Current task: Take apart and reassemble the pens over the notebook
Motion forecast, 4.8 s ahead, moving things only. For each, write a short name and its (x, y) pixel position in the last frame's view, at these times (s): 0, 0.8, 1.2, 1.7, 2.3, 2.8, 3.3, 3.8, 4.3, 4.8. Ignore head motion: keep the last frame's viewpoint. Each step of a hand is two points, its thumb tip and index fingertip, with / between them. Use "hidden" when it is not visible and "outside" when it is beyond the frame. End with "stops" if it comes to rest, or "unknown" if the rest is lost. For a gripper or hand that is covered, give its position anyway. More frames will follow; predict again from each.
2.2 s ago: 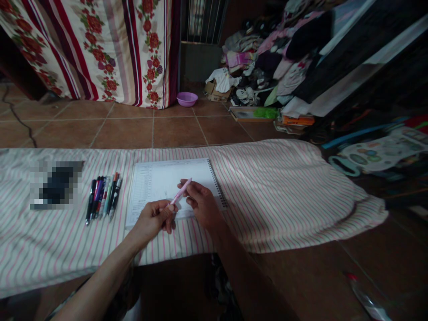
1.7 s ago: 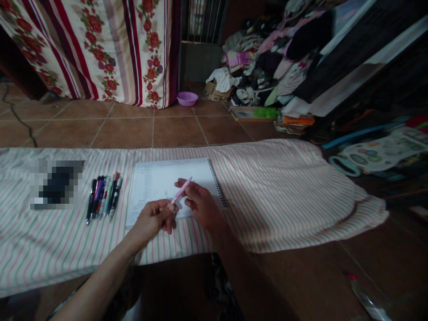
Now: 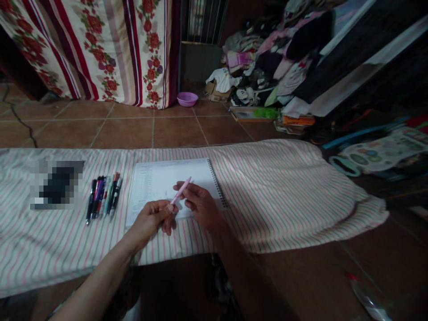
pink pen: (180, 192) (182, 194) (180, 193) (169, 187) (165, 184) (175, 191) (182, 193) (180, 194) (192, 182) (191, 197)
left hand: (177, 204)/(180, 212) (180, 207)/(179, 216) (177, 206)/(179, 213) (172, 199)/(171, 205) (167, 196)/(167, 201) (176, 202)/(172, 215) (165, 194)/(173, 203) (172, 205)/(176, 213) (177, 233)/(181, 221) (168, 246)/(178, 226)
right hand: (182, 189)/(177, 185) (180, 191)/(183, 193) (183, 188)/(180, 185) (209, 173)/(188, 174) (199, 178)/(185, 176) (177, 199)/(168, 192) (184, 189)/(179, 184) (184, 189)/(179, 182) (189, 182)/(184, 182) (175, 192)/(180, 193)

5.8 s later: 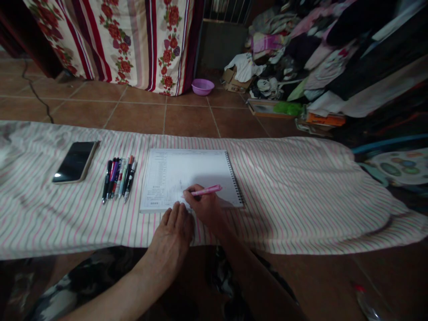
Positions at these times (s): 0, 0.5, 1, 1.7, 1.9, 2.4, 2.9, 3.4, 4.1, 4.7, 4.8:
pink pen: (201, 192) (205, 189) (202, 191) (202, 191) (201, 193) (216, 182) (212, 183) (209, 184) (212, 182) (214, 185) (213, 187)
left hand: (184, 232)/(191, 215) (185, 231)/(191, 217) (184, 232)/(190, 216) (184, 233)/(191, 216) (184, 232)/(190, 217) (184, 230)/(190, 218) (183, 230)/(190, 217) (183, 230)/(191, 218) (184, 230)/(192, 218) (196, 225)/(197, 223) (202, 224)/(205, 216)
right hand: (186, 192)/(185, 196) (189, 190)/(188, 195) (188, 192)/(187, 198) (189, 193)/(189, 199) (189, 193)/(188, 199) (201, 178)/(201, 182) (201, 180)/(199, 181) (201, 181)/(194, 181) (201, 180)/(197, 179) stops

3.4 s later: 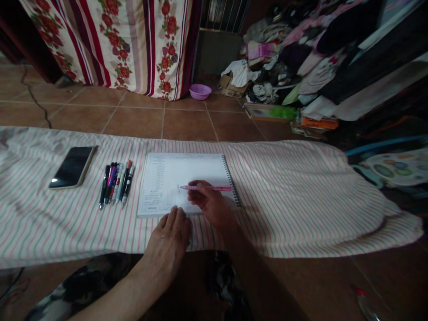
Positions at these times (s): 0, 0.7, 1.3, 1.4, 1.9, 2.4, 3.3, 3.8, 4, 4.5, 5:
pink pen: (206, 188) (209, 186) (211, 188) (210, 191) (201, 195) (199, 193) (202, 194) (203, 197) (203, 199) (204, 199) (200, 196)
left hand: (181, 234)/(189, 222) (182, 235)/(189, 222) (193, 229)/(194, 227) (200, 228)/(202, 220) (206, 223)/(206, 206) (209, 226)/(216, 214) (210, 229)/(219, 218) (213, 231)/(219, 219) (215, 234)/(221, 218) (215, 237)/(220, 218) (215, 235)/(220, 223)
right hand: (198, 185)/(192, 185) (198, 184)/(194, 183) (198, 183)/(194, 180) (197, 186)/(194, 180) (193, 190)/(191, 181) (194, 192)/(190, 182) (197, 194)/(194, 182) (197, 195)/(194, 183) (197, 194)/(194, 183) (197, 193)/(195, 183) (195, 197)/(192, 184)

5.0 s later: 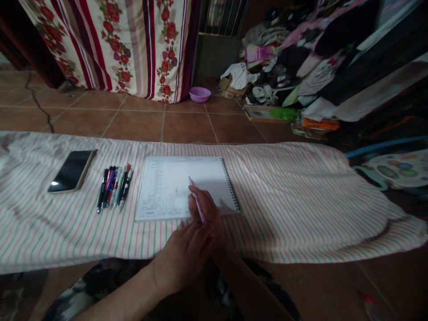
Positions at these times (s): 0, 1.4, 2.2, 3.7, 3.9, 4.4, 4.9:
pink pen: (197, 200) (198, 207) (208, 193) hidden (227, 186) (259, 183) (291, 177)
left hand: (211, 240)/(217, 227) (216, 254)/(224, 238) (193, 244)/(201, 237) (185, 234)/(189, 235) (189, 228)/(190, 233) (190, 224)/(191, 230) (189, 224)/(191, 229)
right hand: (192, 201)/(188, 188) (194, 207)/(190, 197) (197, 192)/(195, 196) unknown

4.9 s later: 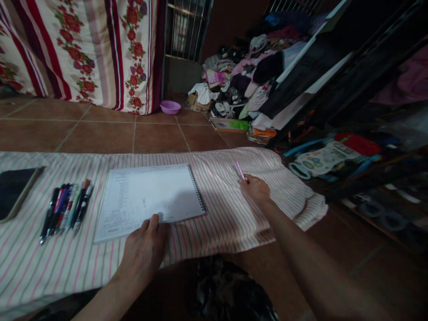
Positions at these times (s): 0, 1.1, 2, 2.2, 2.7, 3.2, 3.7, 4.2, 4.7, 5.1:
black and white pen: (84, 206) (84, 206) (84, 206) (84, 206) (84, 206) (82, 200) (95, 195) (122, 192) (135, 196) (143, 196)
left hand: (157, 232)/(160, 236) (159, 230)/(162, 235) (154, 228)/(156, 230) (141, 219)/(142, 222) (102, 214)/(101, 213) (90, 212)/(90, 211) (99, 200)/(98, 194) (131, 195)/(127, 195) (145, 196)/(140, 194) (130, 194)/(145, 195)

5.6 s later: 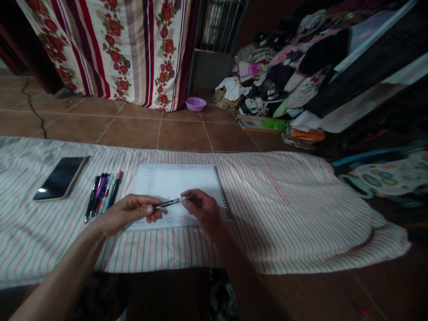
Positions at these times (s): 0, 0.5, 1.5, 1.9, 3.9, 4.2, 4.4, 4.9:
black and white pen: (170, 202) (172, 202) (175, 200) (174, 199) (171, 190) stops
left hand: (157, 209)/(165, 207) (171, 207)/(176, 210) (173, 206)/(174, 199) (172, 206)/(172, 204) unknown
right hand: (183, 202)/(181, 197) (181, 198)/(177, 195) (185, 191)/(184, 195) (186, 191)/(182, 190) (197, 184)/(197, 187) stops

